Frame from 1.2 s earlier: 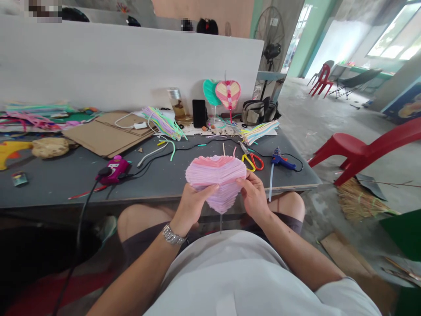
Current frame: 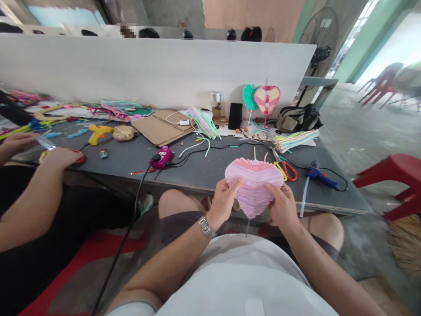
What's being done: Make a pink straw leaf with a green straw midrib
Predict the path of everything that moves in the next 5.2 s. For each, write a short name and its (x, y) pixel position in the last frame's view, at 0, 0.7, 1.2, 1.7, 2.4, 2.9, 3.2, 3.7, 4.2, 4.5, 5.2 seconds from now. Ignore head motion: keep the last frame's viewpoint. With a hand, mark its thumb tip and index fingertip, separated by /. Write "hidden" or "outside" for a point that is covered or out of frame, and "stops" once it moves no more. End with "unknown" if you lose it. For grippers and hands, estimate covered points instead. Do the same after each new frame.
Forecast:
left hand: (243, 178)/(244, 185) (234, 173)/(228, 180) (234, 174)/(227, 181) (235, 173)/(229, 183) (233, 173)/(229, 184) (244, 178)/(247, 175) (242, 177)/(245, 176) (245, 181)/(246, 176) (240, 178)/(243, 175) (235, 177)/(239, 175) (246, 182)/(246, 174)
right hand: (266, 184)/(265, 173) (248, 199)/(247, 185) (246, 198)/(247, 187) (248, 201)/(245, 187) (247, 200)/(248, 183) (246, 202)/(245, 186) (245, 202)/(244, 187) (246, 201)/(247, 184) (246, 202)/(246, 187) (246, 201)/(247, 183) (246, 204)/(245, 187)

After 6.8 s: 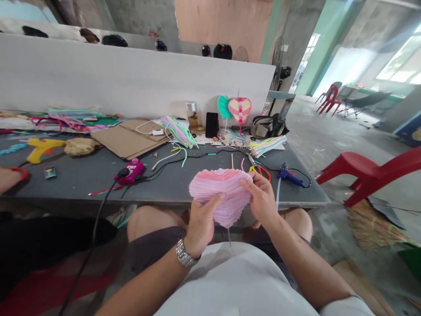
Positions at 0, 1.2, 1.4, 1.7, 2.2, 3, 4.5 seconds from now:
pink straw leaf with wire stem: (222, 192) (226, 194) (226, 193) (227, 194) (228, 193) (223, 190) (231, 189)
left hand: (225, 194)/(224, 185) (230, 196)/(230, 192) unknown
right hand: (240, 182)/(246, 184) (236, 187)/(238, 183) (234, 186)/(237, 181) (236, 186)/(239, 183) (242, 177)/(250, 185) (238, 193)/(238, 188) (225, 208)/(223, 198)

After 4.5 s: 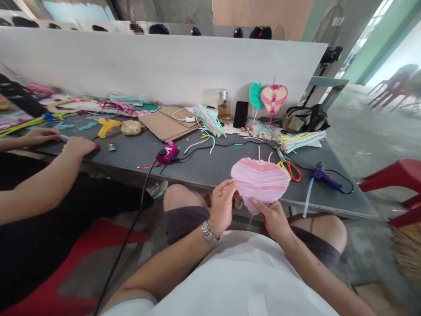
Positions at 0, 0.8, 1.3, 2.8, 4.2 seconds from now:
pink straw leaf with wire stem: (261, 182) (261, 181) (258, 182) (258, 181) (251, 178)
left hand: (240, 183)/(238, 186) (236, 178)/(233, 181) (233, 184)/(227, 188) (235, 180)/(232, 184) (250, 182)/(245, 191)

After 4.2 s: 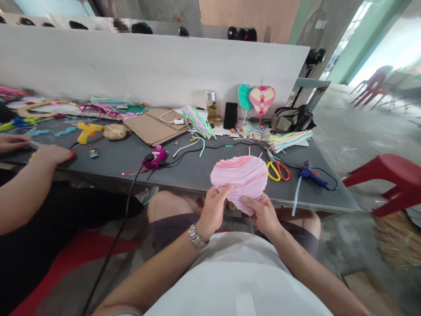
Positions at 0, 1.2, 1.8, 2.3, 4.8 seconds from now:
pink straw leaf with wire stem: (240, 180) (227, 165) (229, 157) stops
left hand: (237, 185)/(233, 194) (229, 172)/(225, 157) (232, 174)/(227, 160) (233, 170)/(229, 158) unknown
right hand: (242, 198)/(240, 194) (251, 172)/(247, 171) (252, 172)/(250, 172) (276, 179)/(273, 180) (324, 170)/(322, 178)

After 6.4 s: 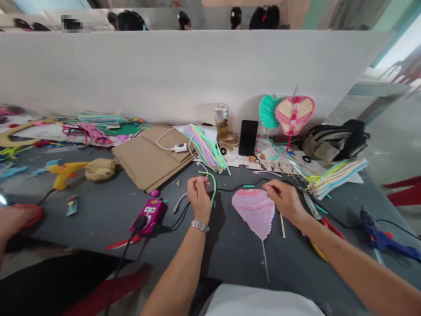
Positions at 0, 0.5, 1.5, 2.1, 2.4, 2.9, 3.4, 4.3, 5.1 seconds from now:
pink and cream heart-shaped fan: (294, 114) (294, 114) (291, 114) (300, 109) (315, 128) (307, 164) (298, 167) (297, 163) (293, 118)
left hand: (200, 178)/(203, 181) (211, 177)/(208, 182) (212, 179)/(209, 178) (213, 178)/(212, 180) (213, 178)/(212, 180) (211, 180)/(211, 180) (214, 181)/(212, 181) (214, 180)/(214, 181) (216, 180)/(216, 181)
right hand: (267, 187)/(264, 191) (213, 165)/(215, 162) (288, 141)/(289, 142) (289, 134)/(289, 139) (290, 163)/(289, 166) (293, 207)/(288, 206) (287, 209)/(285, 209) (285, 201)/(286, 199) (285, 136)/(289, 134)

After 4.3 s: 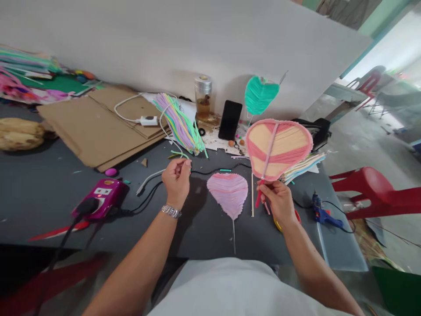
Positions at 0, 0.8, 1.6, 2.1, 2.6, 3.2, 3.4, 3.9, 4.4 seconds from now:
pink and cream heart-shaped fan: (276, 149) (278, 107) stops
light green straw: (184, 157) (184, 157) (184, 157) (189, 165) (239, 188) (240, 224) (205, 177) (174, 166) (179, 173)
left hand: (189, 161)/(190, 162) (192, 161)/(192, 162) (154, 156)/(160, 157) (186, 183)/(184, 186) (221, 225)/(218, 230) (215, 223)/(211, 228) (191, 203)/(188, 204) (172, 189)/(165, 180) (228, 196)/(219, 185)
right hand: (260, 185)/(260, 184) (267, 125)/(271, 124) (254, 212)/(254, 217) (246, 228)/(250, 237) (233, 232)/(226, 227) (274, 219)/(269, 224) (269, 207)/(268, 210) (266, 203)/(267, 208) (244, 209)/(243, 209)

